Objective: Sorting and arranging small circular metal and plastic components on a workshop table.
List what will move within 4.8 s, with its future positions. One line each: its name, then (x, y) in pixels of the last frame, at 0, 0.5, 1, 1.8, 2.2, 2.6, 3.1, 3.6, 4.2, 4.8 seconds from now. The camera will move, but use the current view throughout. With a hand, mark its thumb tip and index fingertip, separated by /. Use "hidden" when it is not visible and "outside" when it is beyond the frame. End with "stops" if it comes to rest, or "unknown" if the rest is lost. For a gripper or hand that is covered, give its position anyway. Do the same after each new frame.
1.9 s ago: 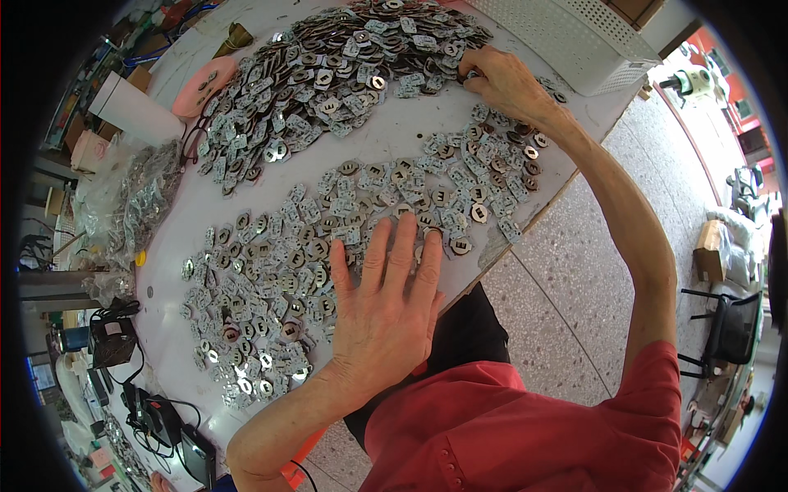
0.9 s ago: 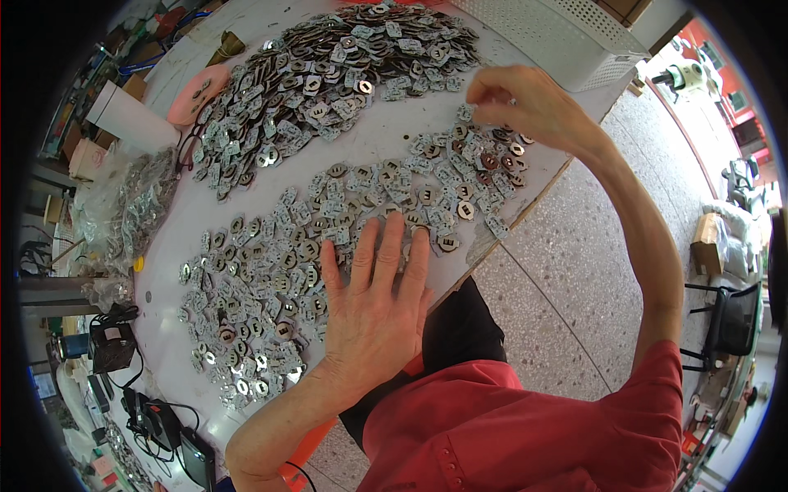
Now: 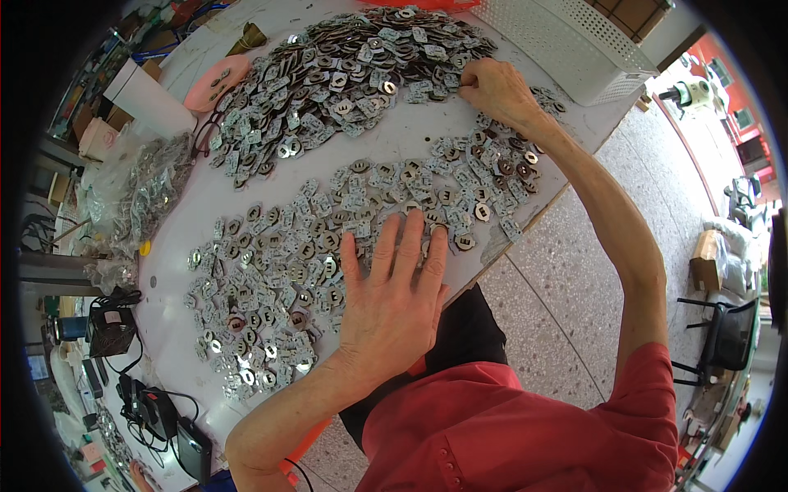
white perforated plastic basket: (569, 43) (569, 43) (569, 43) (569, 43) (569, 43) (569, 43) (583, 39) (692, 159) (551, 327) (468, 296)
right hand: (465, 91)/(467, 84) (454, 91)/(463, 81) (464, 82)/(471, 85) (485, 146)/(485, 130) (591, 84)/(594, 76) (621, 55)/(620, 90) (627, 69)/(619, 74) (714, 244)/(713, 240) (634, 307)/(624, 282) (585, 172)/(582, 144)

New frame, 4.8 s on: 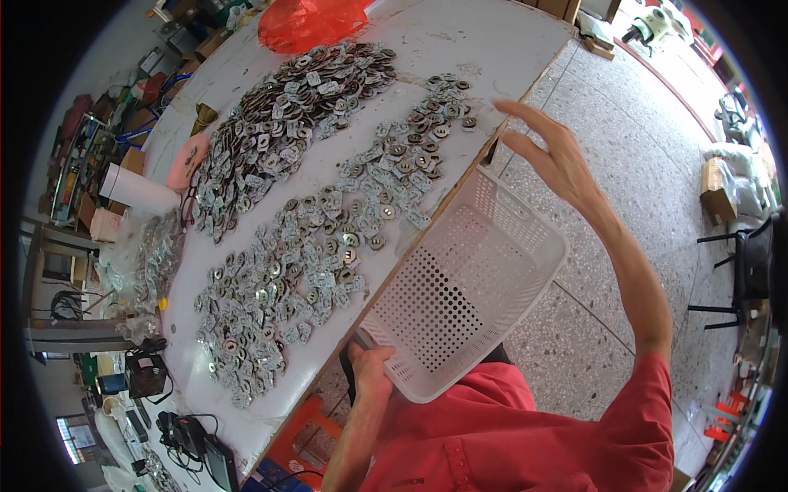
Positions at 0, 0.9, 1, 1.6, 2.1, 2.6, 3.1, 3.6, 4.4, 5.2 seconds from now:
white perforated plastic basket: (458, 289) (461, 295) (454, 304) (446, 308) (433, 327) (423, 365) (412, 372) (412, 383) (411, 368) (407, 382)
batch of round metal and plastic components: (314, 240) (310, 249) (293, 268) (289, 275) (275, 308) (262, 333) (272, 323) (269, 340) (261, 333) (272, 371)
left hand: (392, 347)/(368, 319) (384, 345)/(353, 313) (381, 349)/(351, 320) (361, 378)/(337, 356) (350, 392)/(327, 372) (341, 413)/(322, 404) (340, 435)/(316, 412) (338, 434)/(315, 412) (342, 435)/(311, 409) (340, 437)/(314, 414)
right hand: (506, 136)/(502, 109) (419, 199)/(407, 162) (415, 259)/(396, 211) (361, 171)/(350, 135) (353, 280)/(322, 232) (360, 380)/(312, 341) (289, 268)/(274, 231) (325, 371)/(291, 332) (274, 310)/(247, 278) (328, 388)/(286, 351)

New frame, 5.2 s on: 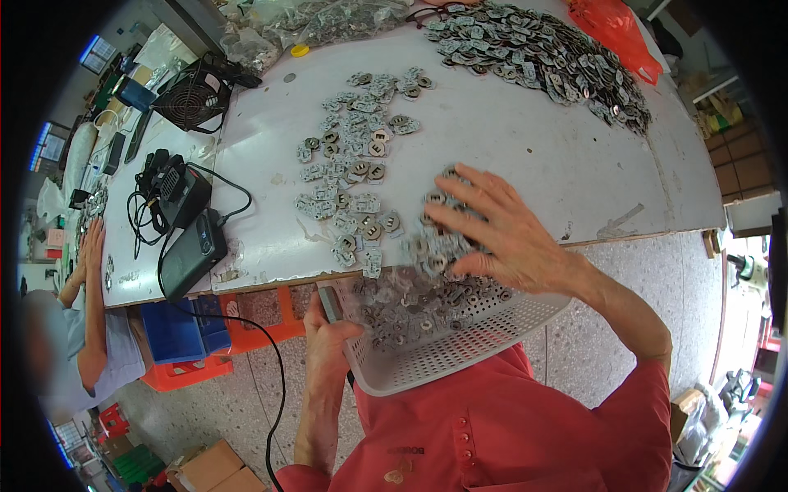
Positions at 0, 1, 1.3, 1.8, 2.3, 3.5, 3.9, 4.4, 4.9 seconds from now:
white perforated plastic basket: (446, 323) (447, 315) (447, 317) (434, 329) (448, 316) (430, 324) (433, 313) (455, 295) (468, 282)
batch of round metal and plastic components: (376, 209) (382, 222) (389, 236) (398, 300) (436, 286) (409, 304) (435, 296) (478, 274) (469, 284)
left hand: (356, 327)/(343, 284) (358, 329)/(341, 284) (357, 331)/(338, 285) (353, 334)/(333, 286) (358, 334)/(340, 285) (354, 336)/(338, 289) (354, 339)/(331, 293) (342, 331)/(328, 281) (375, 301)/(369, 252)
right hand: (455, 276)/(435, 206) (317, 168)/(313, 122) (346, 219)/(323, 170) (420, 309)/(378, 252) (370, 151)/(365, 96) (430, 292)/(407, 205) (329, 226)/(307, 172) (391, 356)/(373, 307) (556, 316)/(578, 292)

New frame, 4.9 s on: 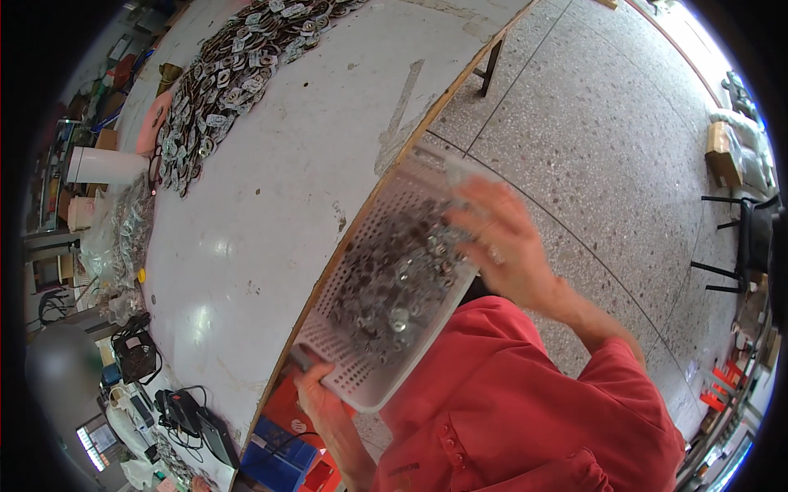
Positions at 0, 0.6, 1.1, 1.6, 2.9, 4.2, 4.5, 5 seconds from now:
white perforated plastic basket: (392, 277) (534, 252) (629, 165) outside hidden hidden hidden hidden
batch of round metal and plastic components: (394, 277) (518, 246) (615, 169) hidden hidden hidden hidden hidden
left hand: (329, 367)/(301, 333) (458, 296)/(444, 229) (421, 270)/(388, 194) (306, 241)/(297, 201) (299, 225)/(298, 192) (280, 226)/(271, 196) stops
right hand: (467, 250)/(455, 213) (618, 300)/(615, 286) (702, 268)/(697, 257) (686, 35)/(670, 30) (576, 243)/(574, 233) (506, 304)/(504, 299) stops

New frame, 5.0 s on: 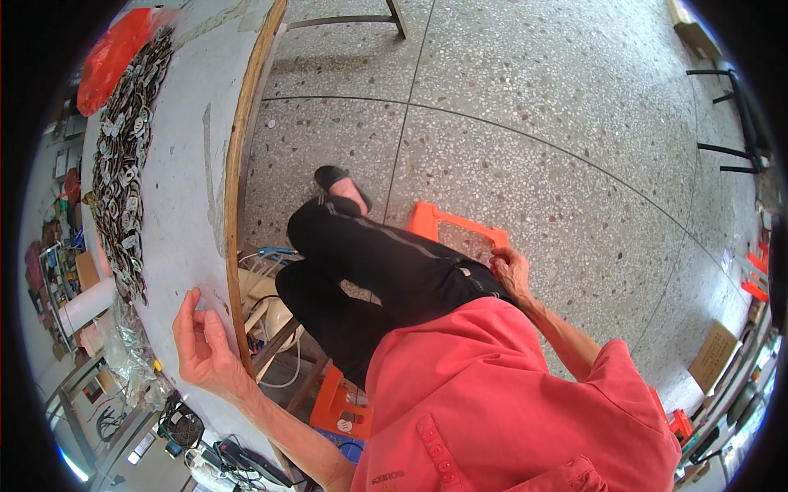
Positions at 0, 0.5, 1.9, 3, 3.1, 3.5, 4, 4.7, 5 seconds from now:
right hand: (498, 259)/(492, 252) (502, 257)/(495, 250) (503, 250)/(503, 248) (500, 249)/(503, 251) (503, 251)/(503, 248) (499, 248)/(501, 248) (500, 250)/(502, 249) (501, 248)/(504, 247) (454, 139)/(453, 128)

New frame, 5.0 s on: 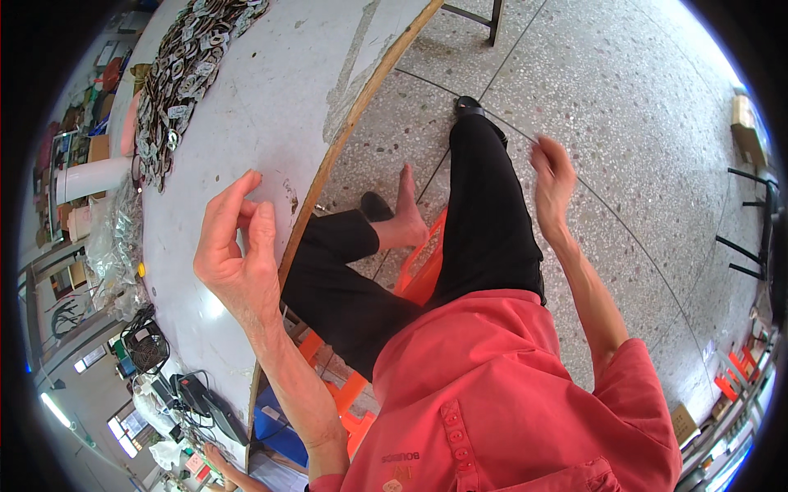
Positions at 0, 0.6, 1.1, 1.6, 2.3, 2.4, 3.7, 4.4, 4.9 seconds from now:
round metal and plastic component: hidden hidden hidden hidden hidden hidden (226, 107) (209, 188) (209, 188)
round metal and plastic component: hidden hidden hidden hidden hidden hidden hidden (189, 133) (189, 169)
left hand: (264, 205)/(252, 173) (271, 202)/(256, 173) (271, 202)/(257, 171) (270, 204)/(256, 172) (270, 200)/(257, 170) (277, 194)/(265, 163) (299, 197)/(286, 166) (371, 198)/(374, 157) (382, 196)/(379, 163)
right hand: (536, 149)/(537, 139) (431, 184)/(430, 176) (428, 186)/(426, 180) (423, 188)/(421, 183) (433, 179)/(435, 177) (440, 175)/(444, 174) (239, 118)/(232, 120) (208, 120)/(190, 116) (214, 169)/(187, 154)

